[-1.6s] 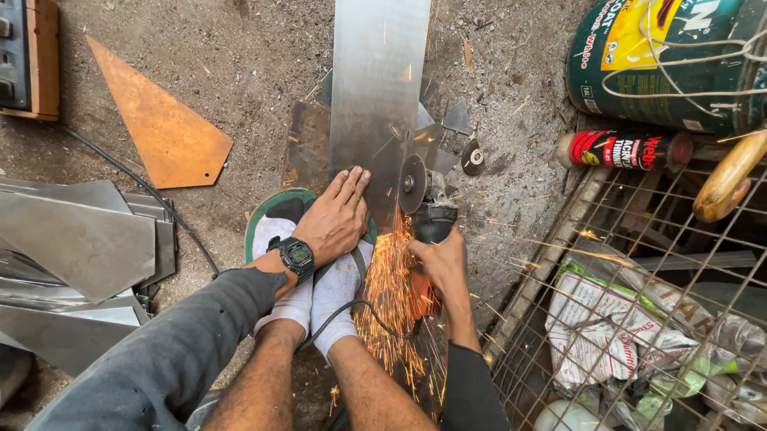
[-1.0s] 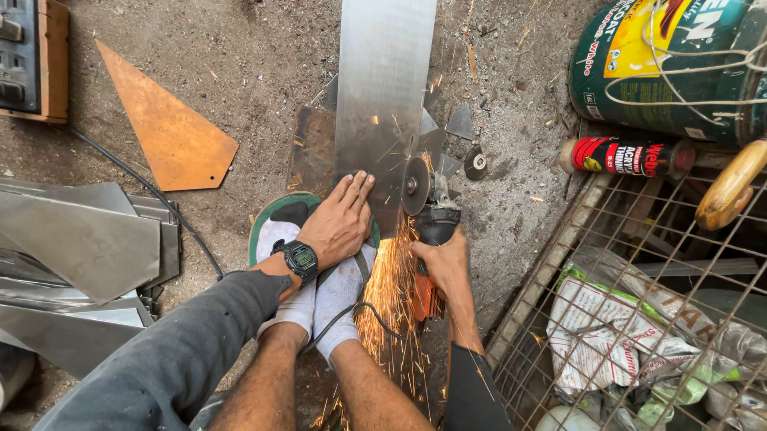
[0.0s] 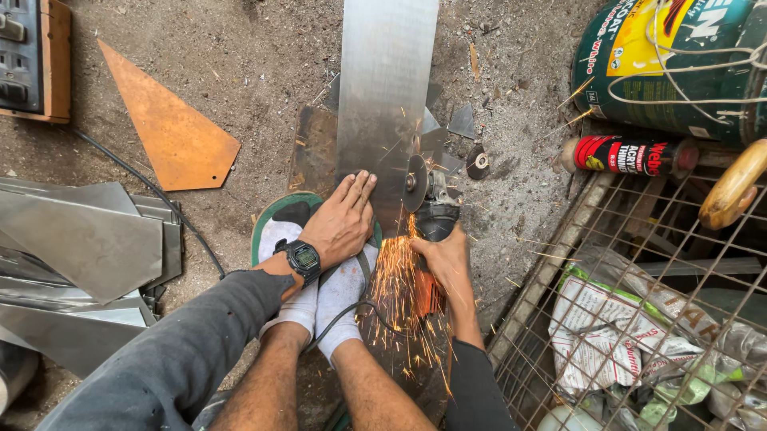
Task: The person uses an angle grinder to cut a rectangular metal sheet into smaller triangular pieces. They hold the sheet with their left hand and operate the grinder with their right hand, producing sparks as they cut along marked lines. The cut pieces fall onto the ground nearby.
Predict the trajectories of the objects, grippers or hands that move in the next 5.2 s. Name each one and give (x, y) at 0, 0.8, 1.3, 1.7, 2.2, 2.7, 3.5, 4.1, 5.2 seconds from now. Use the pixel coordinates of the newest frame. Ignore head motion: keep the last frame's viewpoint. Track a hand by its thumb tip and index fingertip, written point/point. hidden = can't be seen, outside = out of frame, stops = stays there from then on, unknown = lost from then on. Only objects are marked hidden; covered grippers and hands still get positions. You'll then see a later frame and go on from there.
orange and black angle grinder: (436, 220) (439, 213) (441, 207) (443, 199) (441, 199) (441, 199) (456, 255) (458, 262) (440, 289)
long grey metal sheet: (383, 98) (384, 99) (385, 97) (386, 96) (385, 95) (387, 95) (398, 96) (329, 99) (372, 124)
left hand: (366, 222)/(361, 193) (367, 222)/(362, 193) (367, 223)/(362, 194) (368, 221)/(362, 194) (367, 221)/(363, 194) (368, 221)/(363, 193) (375, 21)/(363, 5) (258, 83)/(251, 67) (315, 104)/(289, 85)
right hand: (413, 244)/(429, 226) (418, 237)/(436, 219) (420, 228)/(434, 210) (422, 222)/(437, 205) (417, 221)/(433, 202) (418, 222)/(432, 204) (438, 266)/(446, 261) (440, 270)/(449, 261) (420, 301)/(437, 284)

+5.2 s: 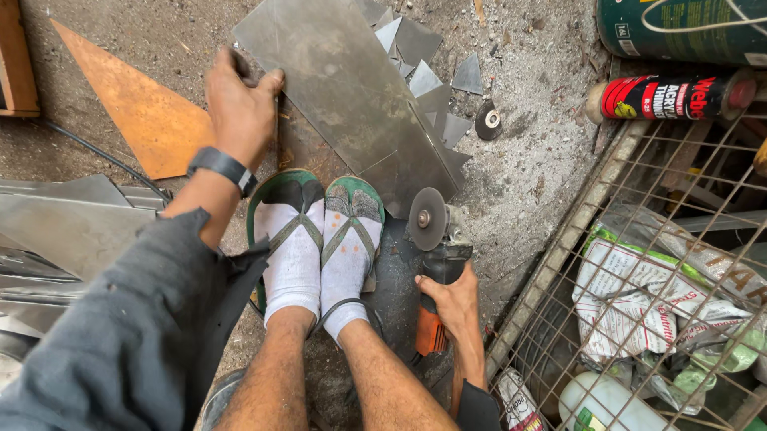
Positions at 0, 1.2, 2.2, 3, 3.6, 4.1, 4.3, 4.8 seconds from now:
orange and black angle grinder: (441, 266) (429, 270) (430, 266) (431, 259) (432, 252) (432, 247) (431, 244) (433, 234)
long grey metal sheet: (348, 90) (361, 111) (360, 112) (359, 110) (355, 109) (355, 105) (352, 104) (348, 96)
left hand: (278, 73)/(245, 55) (339, 165)/(356, 135) (342, 162)/(353, 133) stops
right hand: (420, 280)/(438, 261) (407, 293)/(430, 265) (408, 289)/(429, 263) (409, 281)/(428, 255) (411, 278)/(430, 252) (408, 269)/(429, 243) (407, 266)/(429, 240) (408, 256)/(429, 231)

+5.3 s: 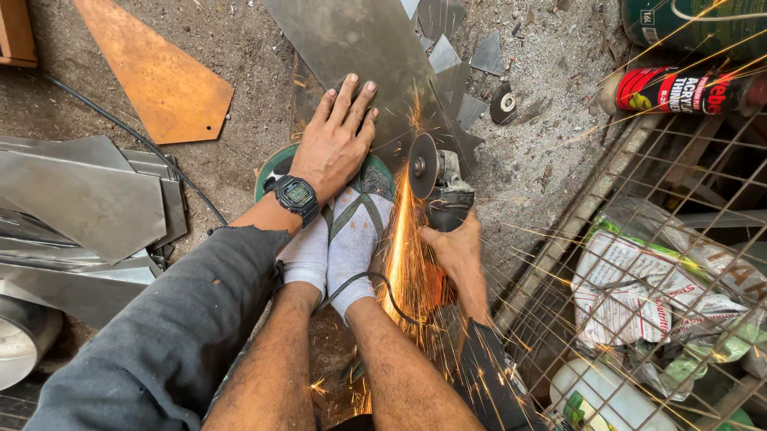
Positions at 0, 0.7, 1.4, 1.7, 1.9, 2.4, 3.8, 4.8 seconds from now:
orange and black angle grinder: (448, 211) (450, 198) (453, 186) (453, 182) (453, 180) (454, 172) (457, 152) (458, 137)
right hand: (423, 233)/(444, 208) (423, 220)/(445, 196) (426, 210)/(448, 187) (429, 208)/(452, 183) (428, 206)/(451, 182) (427, 199)/(450, 176) (431, 182)/(453, 158) (433, 166)/(451, 143)

